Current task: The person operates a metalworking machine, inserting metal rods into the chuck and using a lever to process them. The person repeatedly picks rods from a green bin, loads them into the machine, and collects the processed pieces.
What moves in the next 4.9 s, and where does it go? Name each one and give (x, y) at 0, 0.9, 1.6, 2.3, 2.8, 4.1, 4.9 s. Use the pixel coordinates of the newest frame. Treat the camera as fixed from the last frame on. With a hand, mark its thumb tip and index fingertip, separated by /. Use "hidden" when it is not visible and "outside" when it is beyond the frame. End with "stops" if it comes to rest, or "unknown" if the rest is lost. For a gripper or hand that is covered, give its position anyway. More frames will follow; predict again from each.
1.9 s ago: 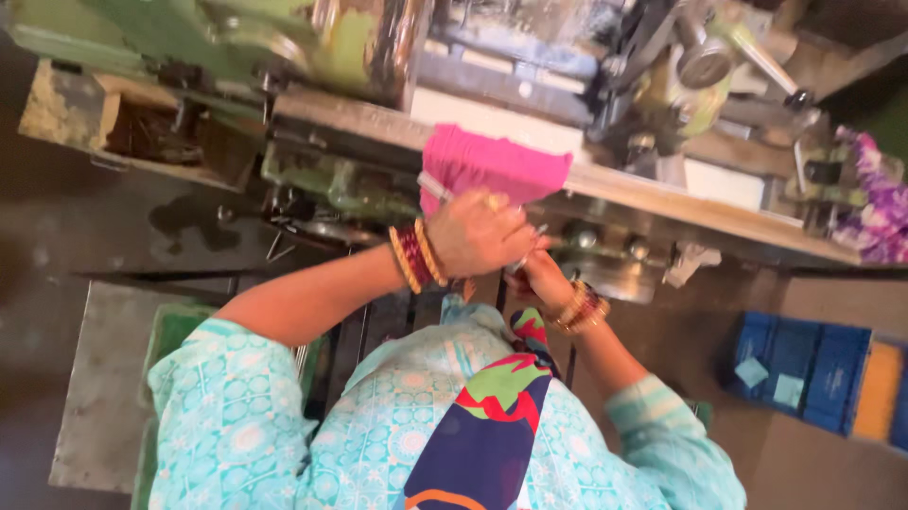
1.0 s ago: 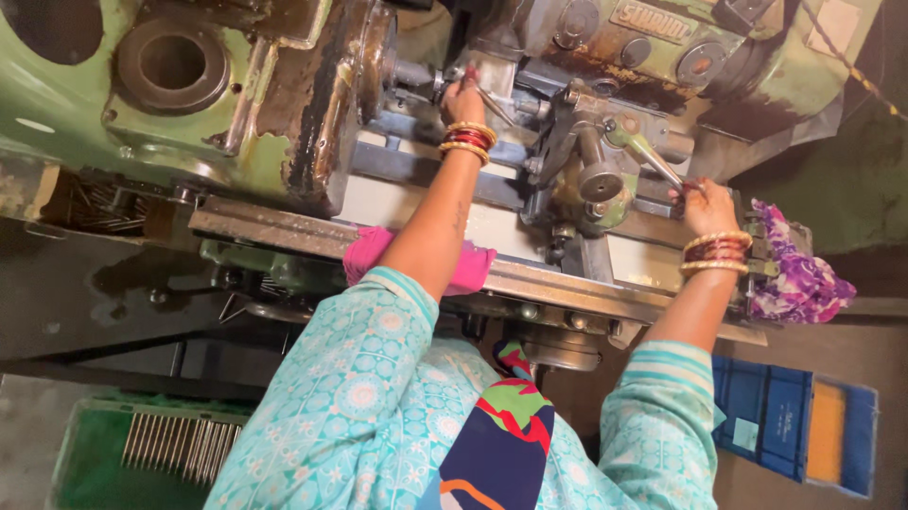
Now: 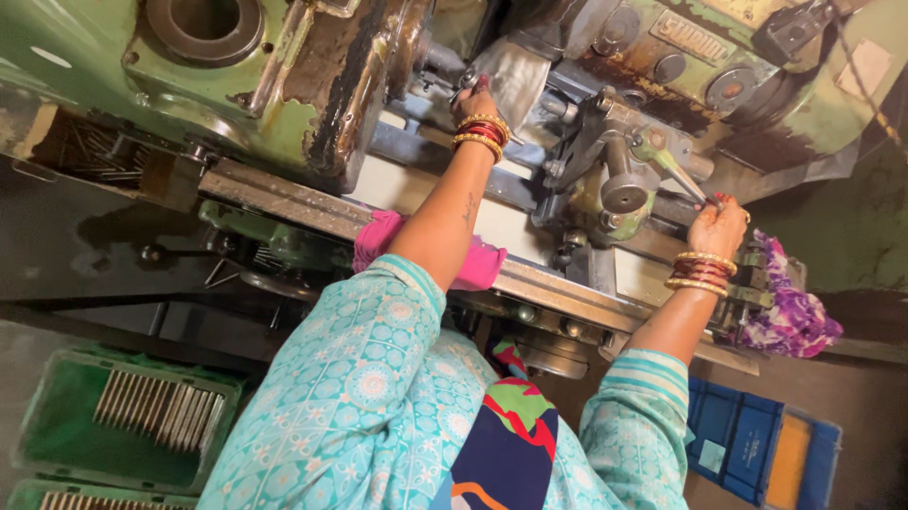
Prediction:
ball-knob tailstock lever: (677, 171) (672, 177) (694, 200) (694, 200) (694, 200) hidden hidden
steel rod: (487, 113) (498, 97) (506, 90) (518, 107) hidden hidden hidden
steel rod: (465, 91) (508, 108) (512, 103) (497, 169) (310, 340) (239, 373) (261, 380)
small metal clamp collar: (467, 81) (469, 80) (469, 70) (481, 93) hidden hidden hidden
small metal clamp collar: hidden hidden hidden (511, 161) (309, 329) (443, 302) (505, 338)
left hand: (483, 78)/(488, 93) (481, 75)/(487, 86) (486, 71)/(488, 83) (501, 170)/(490, 138) (323, 333)/(304, 315) (255, 371)/(249, 357) (281, 381)/(261, 358)
right hand: (713, 209)/(716, 201) (704, 218)/(705, 212) (816, 350)/(831, 335) (629, 361)/(629, 352) (405, 336)/(401, 340) (454, 322)/(461, 315) (519, 353)/(517, 350)

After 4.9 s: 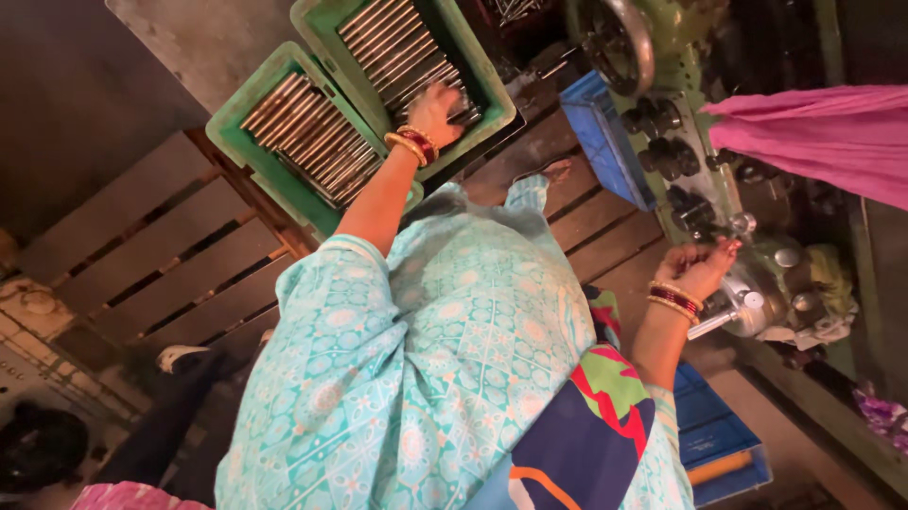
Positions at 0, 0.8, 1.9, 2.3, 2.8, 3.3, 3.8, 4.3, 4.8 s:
small metal clamp collar: (742, 224) (715, 230) (715, 225) (716, 228) (713, 237) (712, 235) (709, 236) (703, 238) (710, 255)
left hand: (461, 128)/(457, 89) (462, 135)/(458, 111) (444, 50)/(395, 8) (447, 71)/(408, 29) (431, 34)/(388, 0) (415, 31)/(380, 8) (422, 51)/(393, 21) (445, 66)/(421, 36) (427, 53)/(422, 44)
right hand: (739, 244)/(727, 240) (724, 251)/(706, 248) (719, 247)/(705, 245) (708, 244)/(708, 244) (711, 252)/(710, 255) (707, 250)/(706, 254) (707, 253)/(705, 256) (707, 253)/(699, 254) (709, 265)/(705, 267)

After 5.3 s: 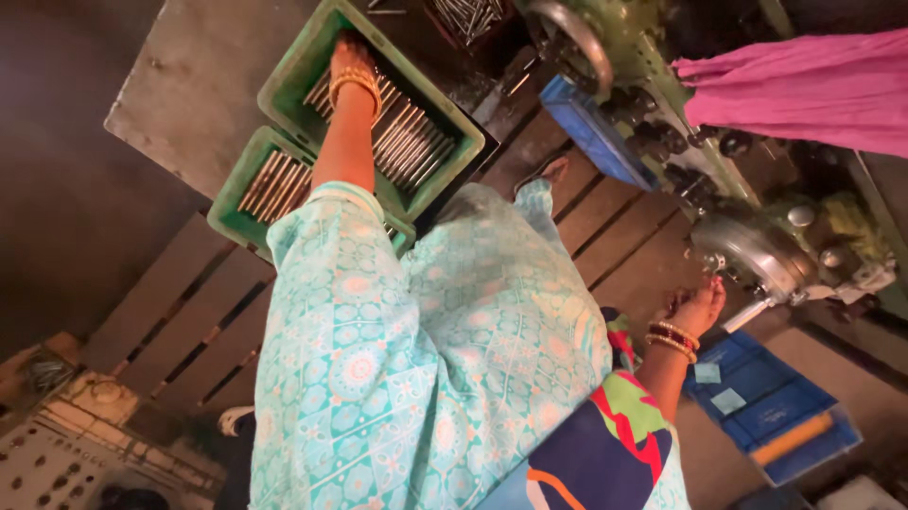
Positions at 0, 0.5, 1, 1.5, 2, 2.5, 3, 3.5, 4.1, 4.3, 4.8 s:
steel rod: hidden hidden hidden hidden hidden hidden (353, 184) (426, 110) (532, 214) (553, 209) (624, 194)
small metal clamp collar: (715, 262) (715, 257) (706, 248) (701, 239) (691, 236) (699, 228) (668, 193) (631, 163) (570, 168) (630, 124) outside
small metal key wrench: hidden hidden hidden hidden hidden hidden hidden (615, 240) (583, 190) (660, 189) (877, 184)
left hand: (368, 64)/(366, 42) (375, 58)/(374, 44) (372, 77)/(375, 65) (420, 89)/(430, 78) (433, 124)/(431, 117) (351, 118)/(358, 104) (367, 189)/(365, 180) (433, 121)/(426, 101) (576, 183)/(582, 164) (614, 212)/(615, 189) (645, 282)/(646, 266)
right hand: (720, 271)/(720, 271) (719, 271)/(713, 275) (711, 264)/(709, 266) (703, 252)/(703, 256) (698, 254)/(699, 255) (702, 244)/(690, 241) (679, 214)/(668, 215) (639, 191)/(626, 194) (607, 193)/(594, 194) (611, 193)/(595, 198) (593, 241)/(572, 263)

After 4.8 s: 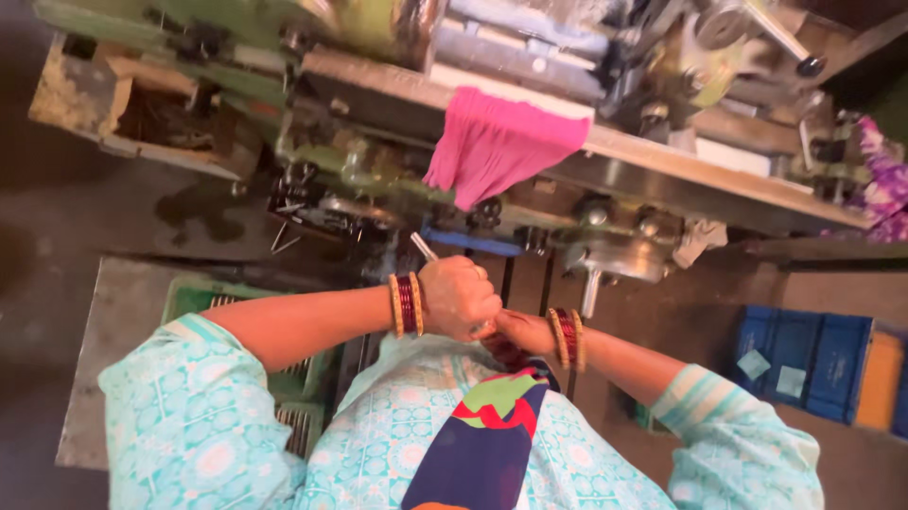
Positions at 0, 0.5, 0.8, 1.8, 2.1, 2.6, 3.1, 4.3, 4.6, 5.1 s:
ball-knob tailstock lever: (772, 30) (772, 30) (752, 6) (752, 18) (757, 12) (757, 14) (754, 15) (773, 2) stops
steel rod: hidden outside outside outside outside outside outside outside outside (463, 28)
steel rod: (436, 261) (565, 16) outside outside outside outside outside outside stops
small metal clamp collar: (496, 83) outside outside hidden hidden outside outside outside stops
small metal key wrench: (626, 148) (783, 43) (821, 26) hidden hidden hidden hidden hidden hidden hidden
left hand: (499, 308)/(487, 297) outside outside outside outside outside outside outside outside outside
right hand: (488, 298)/(488, 323) (773, 53)/(778, 53) (815, 45)/(826, 15) (791, 47)/(800, 38) (799, 43)/(804, 36) (799, 45)/(799, 42) (779, 67)/(793, 53) (795, 66)/(801, 39) outside (727, 211)/(719, 214)

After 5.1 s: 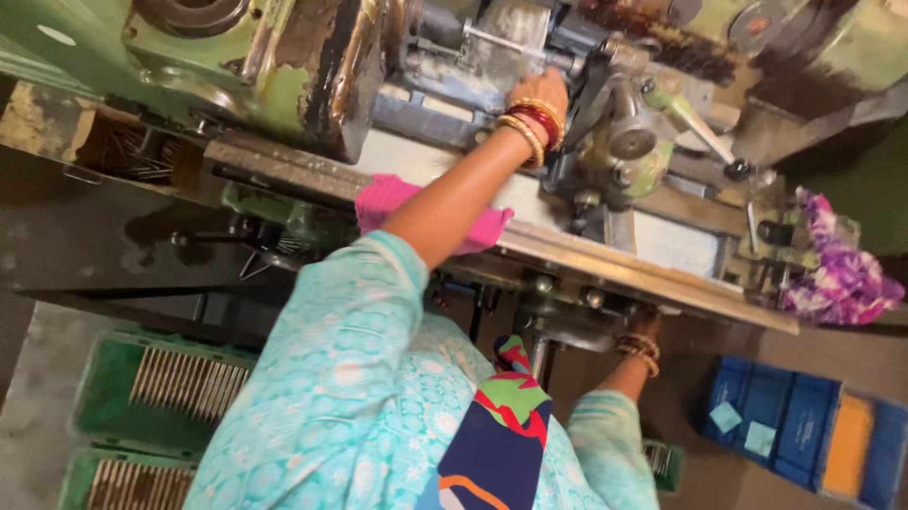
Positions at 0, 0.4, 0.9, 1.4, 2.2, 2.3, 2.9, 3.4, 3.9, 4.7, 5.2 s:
steel rod: (391, 135) (230, 241) (313, 348) (275, 352) (335, 350) (340, 339) (361, 345) (311, 352) hidden hidden hidden
steel rod: hidden hidden hidden hidden hidden hidden hidden hidden (280, 407) (308, 355) (298, 378)
small metal clamp collar: hidden (218, 222) (320, 335) (340, 388) (335, 346) (338, 336) (438, 262) (501, 275) (529, 273) (358, 313) (307, 330)
small metal key wrench: hidden hidden (346, 321) hidden hidden hidden hidden hidden hidden (372, 337) (331, 330)
left hand: (551, 89)/(543, 79) (258, 229)/(242, 211) (331, 338)/(318, 320) (334, 378)/(328, 367) (347, 353)/(326, 333) (353, 341)/(340, 327) (365, 347)/(364, 340) (315, 351)/(313, 346) (297, 409)/(297, 404) (312, 367)/(302, 339) (308, 350)/(307, 326)
right hand: (676, 308)/(671, 307) (521, 331)/(515, 316) (355, 323)/(352, 327) (355, 375)/(354, 386) (358, 347)/(357, 346) (359, 341)/(359, 339) (451, 284)/(449, 285) (512, 299)/(517, 291) (539, 300)/(543, 293) (372, 325)/(370, 333) (340, 326)/(338, 332)

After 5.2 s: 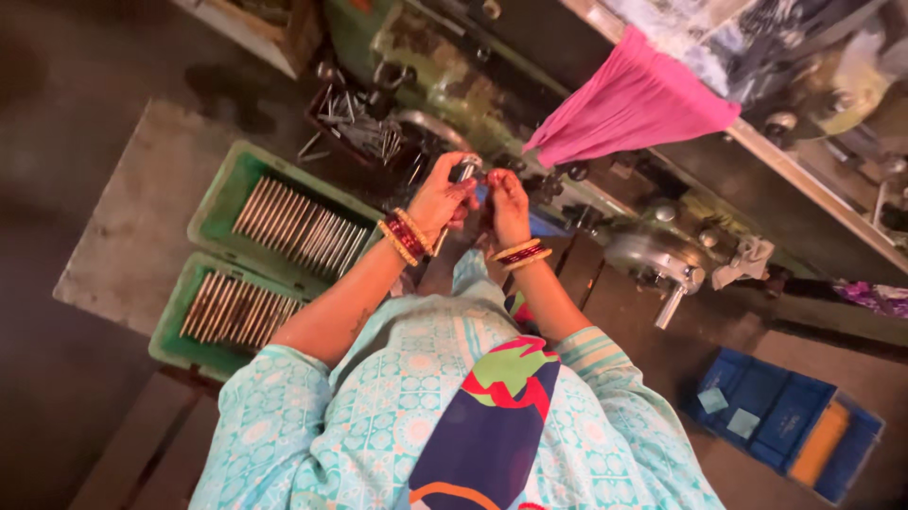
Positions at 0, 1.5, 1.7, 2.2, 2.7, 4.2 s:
steel rod: (451, 210) (438, 163) (427, 169) (312, 209) (321, 212) (736, 1)
small metal clamp collar: (467, 167) (477, 184) (468, 189) (313, 203) (323, 208) outside
small metal key wrench: (484, 176) hidden hidden hidden hidden outside
left hand: (472, 183)/(473, 161) (492, 192)/(468, 187) (492, 193)/(466, 190) (342, 190)/(325, 211) (350, 204)/(326, 222) outside
right hand: (495, 173)/(490, 180) (482, 181)/(479, 218) (491, 178)/(479, 211) (601, 285)/(598, 286) (566, 280)/(566, 281) outside

